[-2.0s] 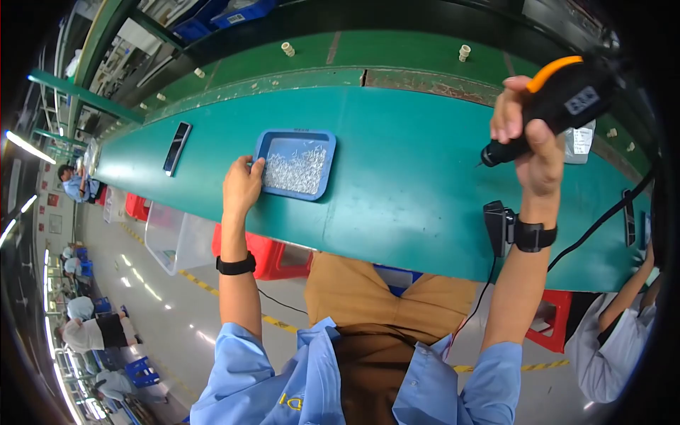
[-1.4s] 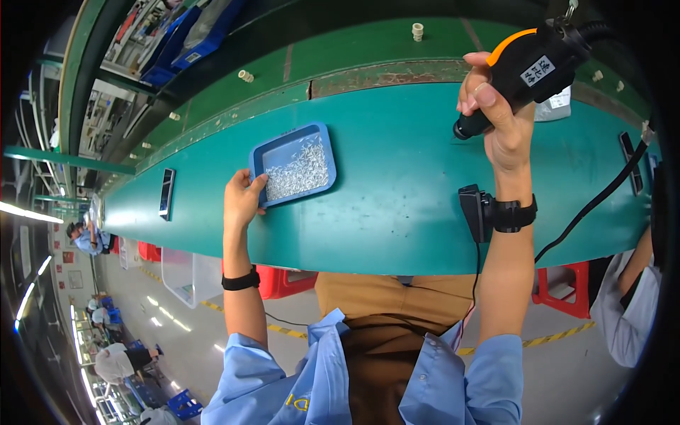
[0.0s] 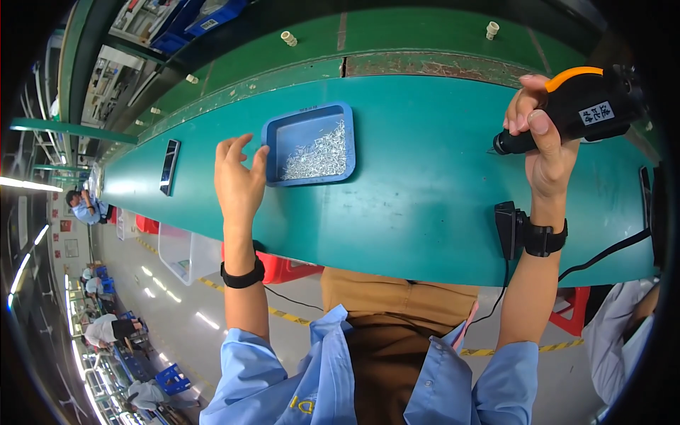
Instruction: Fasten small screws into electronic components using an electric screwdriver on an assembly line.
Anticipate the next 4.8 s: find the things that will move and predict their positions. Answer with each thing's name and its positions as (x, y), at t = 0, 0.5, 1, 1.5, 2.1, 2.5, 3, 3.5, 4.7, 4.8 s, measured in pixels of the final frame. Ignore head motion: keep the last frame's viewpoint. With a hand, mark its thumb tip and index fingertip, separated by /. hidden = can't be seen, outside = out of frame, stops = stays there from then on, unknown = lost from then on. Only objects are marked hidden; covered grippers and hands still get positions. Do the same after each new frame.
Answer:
black and orange electric screwdriver: (575, 111) (575, 111) (573, 109) (575, 104) (573, 105) (581, 105) (583, 116) (594, 123) stops
pinch of small silver screws: hidden (323, 157) (308, 143) (452, 143) (447, 148) stops
white cylindrical component: (289, 38) (289, 38) (289, 38) (289, 38) (289, 38) (289, 38) (289, 38) (355, 19) (403, 177) (402, 177)
left hand: (259, 147)/(244, 138) (319, 164)/(319, 157) (303, 146)/(303, 142) (440, 140)/(441, 140) (379, 137)/(382, 133) (348, 136)/(349, 130) (338, 39)/(334, 36) (349, 32)/(346, 19) (405, 187)/(407, 169) (405, 188)/(408, 169)

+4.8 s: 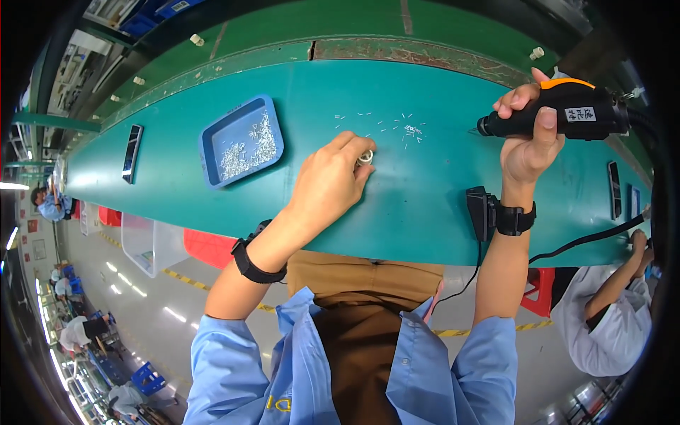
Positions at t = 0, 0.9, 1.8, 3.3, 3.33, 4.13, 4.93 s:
black and orange electric screwdriver: (560, 115) (560, 121) (560, 154) (560, 154) (560, 154) (560, 154) (546, 77)
left hand: (368, 168)/(371, 149) (327, 122)/(319, 94) (390, 105)/(351, 44) (443, 324)/(440, 295) (447, 326)/(441, 299) (320, 193)/(309, 159) (367, 176)/(362, 139)

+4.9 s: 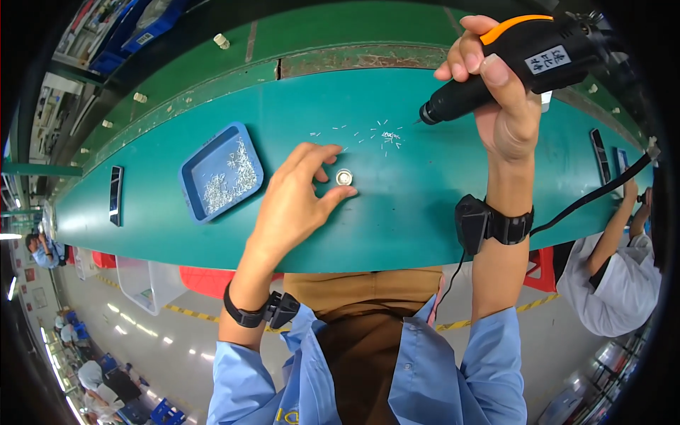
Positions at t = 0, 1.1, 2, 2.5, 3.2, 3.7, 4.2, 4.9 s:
black and orange electric screwdriver: (521, 66) (512, 101) (501, 106) (491, 113) (495, 136) (487, 136) (504, 144) (428, 123)
white cylindrical component: (344, 177) (389, 170) (391, 165) stops
left hand: (351, 191)/(341, 155) (397, 182)/(395, 164) (388, 164)/(381, 129) (384, 157)/(382, 141) (390, 170)/(380, 157) (393, 171)/(384, 161) (404, 191)/(398, 154) (394, 186)/(393, 162)
right hand: (531, 77)/(488, 19) (530, 104)/(483, 53) (564, 124)/(516, 43) (592, 185)/(535, 62) (595, 211)/(551, 94) (591, 217)/(541, 86) (594, 261)/(541, 172) (539, 261)/(432, 79)

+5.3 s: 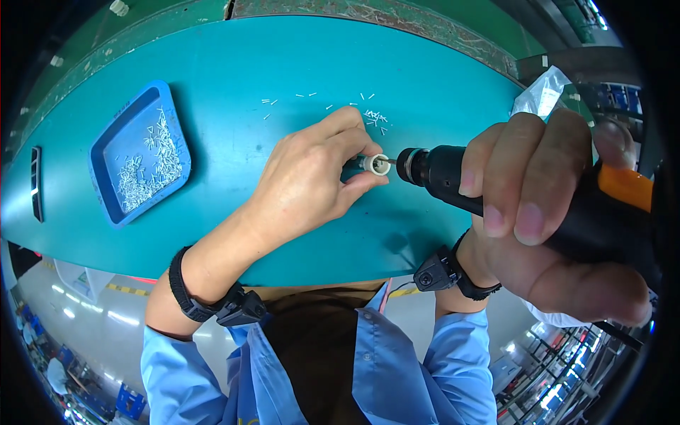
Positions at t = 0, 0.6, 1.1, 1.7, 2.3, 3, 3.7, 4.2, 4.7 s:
black and orange electric screwdriver: (547, 200) (549, 201) (593, 197) (580, 162) (560, 192) (578, 233) (545, 222) (534, 213) (537, 217)
left hand: (376, 181)/(368, 156) (377, 176)/(365, 154) (376, 175)/(366, 157) (374, 173)/(364, 132) (360, 143)/(365, 129) (381, 179)/(377, 145) (375, 189)/(369, 165) (371, 188)/(374, 158) (373, 186)/(373, 158)
right hand: (588, 357)/(617, 152) (576, 350)/(520, 60) (643, 269)/(637, 134) (637, 234)/(635, 121) (626, 311)/(647, 193) unknown

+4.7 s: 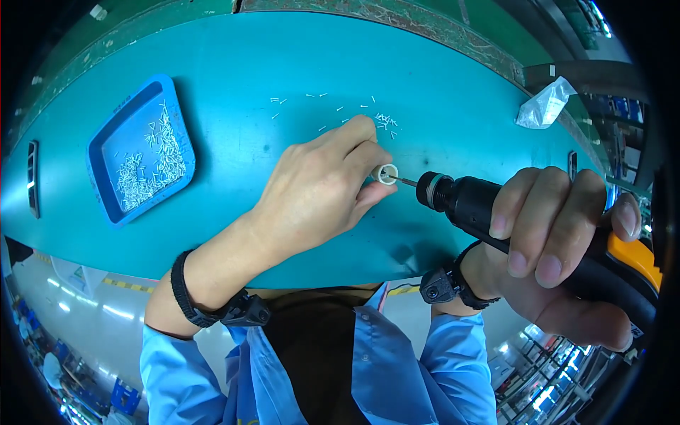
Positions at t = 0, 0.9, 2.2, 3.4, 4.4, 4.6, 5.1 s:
black and orange electric screwdriver: (547, 234) (544, 237) (574, 147) (593, 168) (581, 197) (578, 196) (579, 211)
white cylindrical component: (387, 174) (385, 172) outside outside stops
white cylindrical component: outside outside outside (405, 82) (382, 192) stops
left hand: (379, 190)/(382, 162) (373, 187)/(381, 161) outside (375, 89)/(386, 66) (366, 149)/(357, 92) (370, 141)/(375, 114) (362, 142)/(366, 129)
right hand: (587, 376)/(630, 214) (586, 385)/(615, 176) (570, 119)/(565, 95) (606, 168)/(582, 102) (619, 247)/(634, 166) (618, 258)/(634, 170) (616, 281)/(645, 188)

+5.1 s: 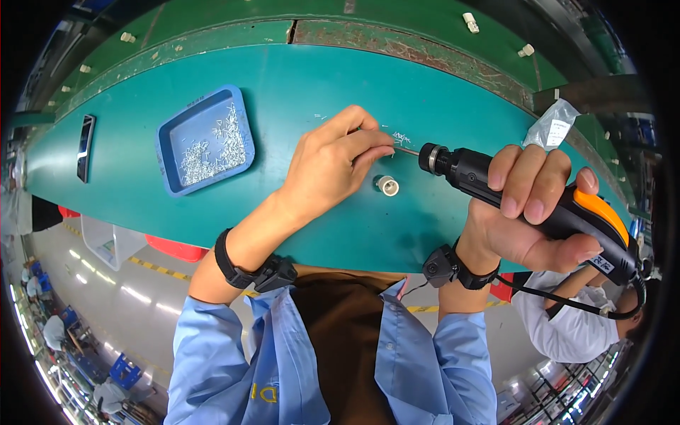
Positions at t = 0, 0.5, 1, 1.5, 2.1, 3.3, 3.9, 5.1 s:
black and orange electric screwdriver: (540, 200) (541, 217) (524, 233) (516, 220) (491, 204) (516, 149) (531, 177) (517, 224)
left hand: (382, 153)/(385, 143) (394, 174)/(392, 156) (388, 201)/(395, 177) (388, 198)/(393, 176) (393, 197)/(390, 179) (388, 168)/(382, 139) (383, 150)/(390, 130) (390, 205)/(390, 180)
right hand: (590, 269)/(600, 172) (579, 320)/(597, 195) (566, 347)/(580, 203) (560, 302)/(544, 157) (537, 237)/(488, 130) (562, 172)/(535, 98) (597, 245)/(595, 146) (568, 348)/(579, 192)

